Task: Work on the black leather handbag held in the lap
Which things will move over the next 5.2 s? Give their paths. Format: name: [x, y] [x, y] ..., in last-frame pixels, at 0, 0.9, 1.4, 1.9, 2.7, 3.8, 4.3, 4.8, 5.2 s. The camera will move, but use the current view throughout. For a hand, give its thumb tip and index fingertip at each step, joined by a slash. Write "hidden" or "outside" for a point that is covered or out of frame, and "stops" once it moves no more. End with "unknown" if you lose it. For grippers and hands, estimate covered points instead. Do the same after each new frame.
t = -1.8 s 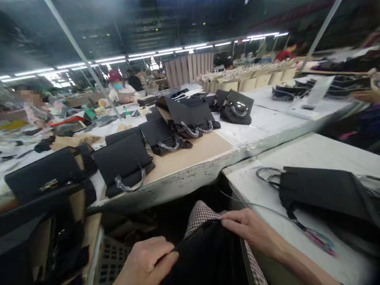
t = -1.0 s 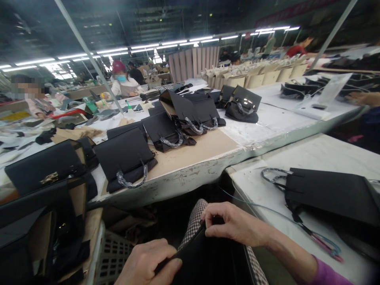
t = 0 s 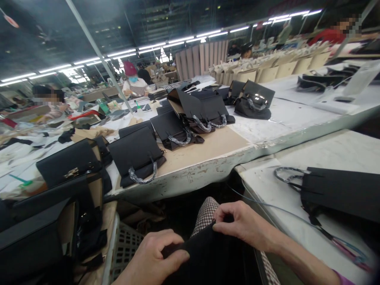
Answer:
black leather handbag: [214, 260] [214, 266] [216, 258] [235, 254] [231, 254] [244, 266] [252, 265] outside outside
left hand: [185, 252]/[182, 261] [180, 263]/[177, 264] [212, 241]/[208, 238] [219, 236]/[220, 238] [232, 232]/[231, 227] [228, 240]/[231, 234] [240, 239]/[241, 226] [252, 258]/[247, 248] [262, 273]/[267, 263]
right hand: [218, 226]/[221, 230] [215, 226]/[219, 229] [216, 229]/[220, 215] [236, 230]/[227, 226] [234, 230]/[227, 228] [261, 253]/[248, 242] unknown

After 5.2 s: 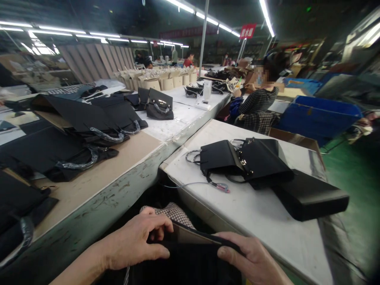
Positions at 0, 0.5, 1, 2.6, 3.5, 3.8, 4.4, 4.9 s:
black leather handbag: [184, 261] [191, 258] [196, 261] [178, 266] [160, 259] [161, 258] [158, 260] [153, 259]
left hand: [163, 253]/[168, 240] [176, 232]/[168, 239] [185, 249]/[181, 248] [179, 238]/[174, 240] [163, 230]/[156, 234] [164, 230]/[157, 234] [163, 232]/[159, 234] [153, 241]/[151, 232]
right hand: [217, 248]/[207, 239] [220, 248]/[213, 252] [219, 247]/[211, 249] [207, 250]/[209, 273] [182, 241]/[193, 256] [185, 240]/[196, 252] [168, 235]/[171, 242] [171, 236]/[165, 245]

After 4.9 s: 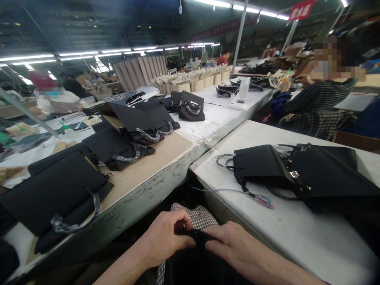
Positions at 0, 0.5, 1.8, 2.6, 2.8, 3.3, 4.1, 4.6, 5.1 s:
black leather handbag: [196, 264] [198, 266] [189, 272] [188, 274] [190, 276] [192, 275] [192, 283] [194, 280] [194, 280]
left hand: [194, 245]/[192, 235] [198, 240]/[190, 240] [173, 251]/[171, 242] [172, 249]/[166, 244] [171, 251]/[172, 249] [177, 244]/[183, 255] [175, 255]/[178, 259] stops
right hand: [214, 246]/[208, 253] [216, 250]/[210, 258] [200, 241]/[193, 243] [194, 249]/[191, 256] [196, 253]/[194, 262] [196, 245]/[191, 245] [191, 258]/[189, 260] [190, 253]/[189, 255] [190, 261]/[189, 260]

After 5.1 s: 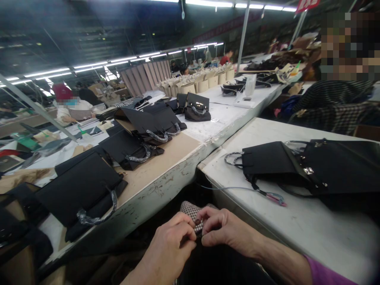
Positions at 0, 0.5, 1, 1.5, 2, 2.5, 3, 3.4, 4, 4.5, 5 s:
left hand: [189, 242]/[193, 247] [188, 244]/[191, 249] [187, 244]/[190, 250] [189, 248]/[197, 249] [196, 255]/[202, 250] [195, 249]/[198, 252] [193, 245]/[194, 249] [193, 241]/[192, 247] [191, 244]/[194, 237] [195, 244]/[197, 247] [193, 237]/[188, 244]
right hand: [204, 248]/[203, 247] [202, 246]/[202, 247] [200, 247]/[198, 250] [201, 245]/[199, 254] [201, 243]/[200, 258] [204, 244]/[204, 251] [208, 239]/[206, 241] [208, 237]/[208, 238] [206, 239]/[205, 240] [205, 239]/[207, 242] [207, 236]/[208, 238]

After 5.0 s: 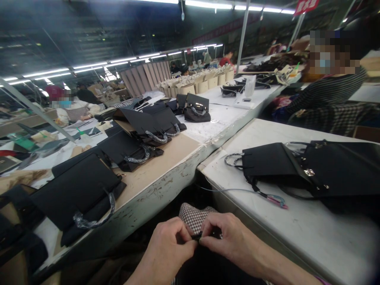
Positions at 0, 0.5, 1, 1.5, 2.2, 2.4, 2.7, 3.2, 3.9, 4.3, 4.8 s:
black leather handbag: [207, 267] [207, 262] [209, 260] [207, 266] [194, 270] [195, 272] [192, 270] [186, 269] [191, 279] [197, 282] [203, 283]
left hand: [193, 242]/[188, 250] [194, 244]/[187, 234] [194, 244]/[192, 237] [194, 247]/[188, 237] [178, 260]/[183, 248] [178, 261]/[185, 247] [175, 261]/[181, 245] [173, 262]/[177, 243] [179, 260]/[178, 258] [181, 265]/[185, 266] [181, 262]/[187, 265]
right hand: [207, 241]/[208, 243] [210, 243]/[203, 234] [208, 240]/[201, 243] [205, 244]/[199, 240] [191, 239]/[190, 247] [191, 241]/[189, 248] [189, 244]/[186, 249] [182, 249]/[186, 247] [187, 257]/[185, 260] [199, 252]/[207, 268] [201, 251]/[202, 267]

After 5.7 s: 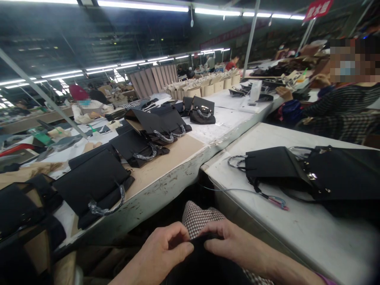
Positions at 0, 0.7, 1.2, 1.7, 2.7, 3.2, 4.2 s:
black leather handbag: [205, 267] [204, 258] [205, 262] [210, 268] [201, 266] [206, 273] [204, 267]
left hand: [191, 246]/[187, 250] [193, 243]/[187, 247] [201, 237]/[201, 240] [195, 239]/[198, 244] [193, 241]/[191, 251] [193, 238]/[194, 242] [188, 238]/[186, 249]
right hand: [207, 247]/[196, 248] [207, 245]/[205, 252] [214, 248]/[206, 249] [211, 248]/[204, 256] [210, 248]/[207, 263] [213, 248]/[204, 259] [213, 248]/[204, 257]

